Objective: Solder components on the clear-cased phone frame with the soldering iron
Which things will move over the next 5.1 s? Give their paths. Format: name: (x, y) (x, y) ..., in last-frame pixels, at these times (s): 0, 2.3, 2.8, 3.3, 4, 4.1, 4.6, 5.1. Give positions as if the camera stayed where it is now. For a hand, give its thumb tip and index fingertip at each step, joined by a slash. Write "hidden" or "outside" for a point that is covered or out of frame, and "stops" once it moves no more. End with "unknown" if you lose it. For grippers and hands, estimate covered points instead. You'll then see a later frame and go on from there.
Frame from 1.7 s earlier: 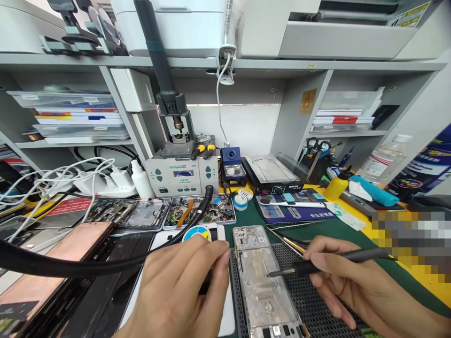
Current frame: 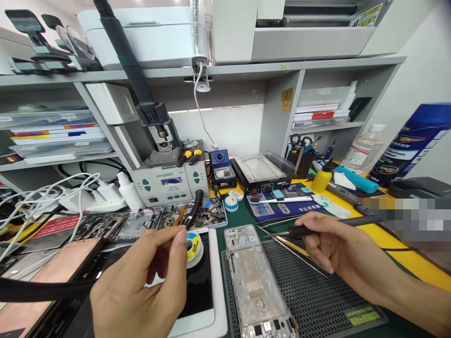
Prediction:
black soldering iron: (321, 227) (328, 235) (316, 225) (274, 215) (236, 218) (235, 214) (250, 226) (256, 229)
gold-handled craft knife: (299, 250) (299, 250) (299, 250) (299, 250) (299, 250) (299, 250) (320, 245) (308, 244)
left hand: (178, 234)/(184, 234) (242, 319)/(246, 335) (290, 257)/(289, 263) (270, 253)/(269, 263) (256, 227)/(230, 233) (255, 228)/(230, 234) (266, 243)/(250, 247) (268, 240)/(259, 245)
right hand: (303, 217)/(299, 225) (295, 246)/(288, 244) (275, 251)/(298, 269) (262, 239)/(277, 254) (306, 254)/(322, 254) (312, 258)/(326, 257) (330, 253)/(335, 252) (303, 260)/(310, 257)

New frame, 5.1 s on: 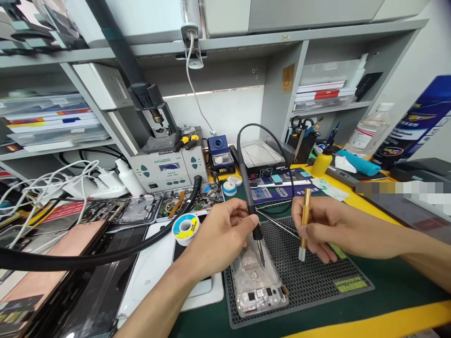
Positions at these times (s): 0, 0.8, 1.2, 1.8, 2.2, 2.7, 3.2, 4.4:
gold-handled craft knife: (304, 223) (302, 224) (300, 229) (292, 230) (290, 229) (292, 230) (292, 231) (293, 233)
left hand: (263, 219)/(254, 223) (262, 217)/(258, 225) (262, 216)/(261, 222) (263, 217)/(260, 226) (263, 216)/(262, 226) stops
right hand: (298, 236)/(304, 234) (283, 239)/(294, 253) (283, 242)/(289, 257) (274, 244)/(280, 258) (272, 241)/(282, 260) (273, 243)/(284, 261) (273, 245)/(287, 266) (275, 247)/(289, 268)

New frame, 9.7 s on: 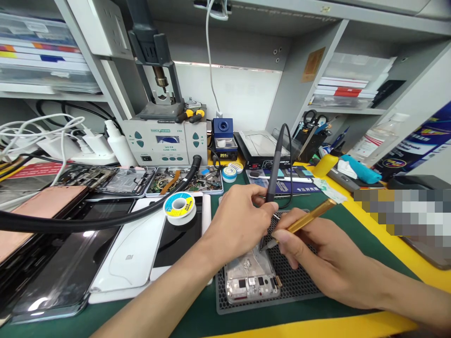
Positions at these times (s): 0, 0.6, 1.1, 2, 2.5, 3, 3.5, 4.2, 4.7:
gold-handled craft knife: (302, 223) (302, 225) (302, 222) (301, 221) (301, 223) (301, 222) (302, 223) (301, 224) (310, 214)
right hand: (279, 232)/(290, 259) (280, 233)/(290, 257) (279, 231)/(289, 256) (277, 228)/(290, 258) (277, 231)/(290, 260) (279, 231)/(292, 260) (278, 232)/(289, 258) (275, 232)/(287, 258) (282, 224)/(288, 247)

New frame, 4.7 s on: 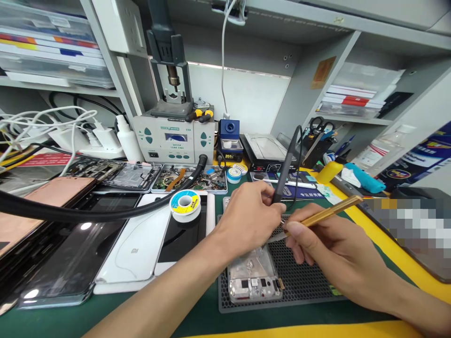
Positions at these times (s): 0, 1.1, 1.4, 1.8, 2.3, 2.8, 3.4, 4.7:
black soldering iron: (279, 191) (274, 193) (275, 193) (276, 192) (277, 191) (269, 177) (278, 188) (332, 184)
gold-handled craft knife: (316, 219) (305, 220) (302, 217) (301, 220) (308, 217) (312, 207) (309, 219) (297, 232)
left hand: (282, 207)/(280, 208) (274, 205)/(278, 209) (273, 204)/(279, 204) (278, 204)/(279, 209) (280, 201)/(280, 201) (275, 190)/(281, 192) (290, 200)/(281, 197) (237, 184)/(233, 191)
right hand: (288, 226)/(292, 250) (284, 225)/(293, 258) (281, 223)/(289, 248) (280, 226)/(292, 251) (284, 223)/(291, 243) (294, 215)/(312, 234) (298, 213)/(327, 220) (319, 176)/(330, 193)

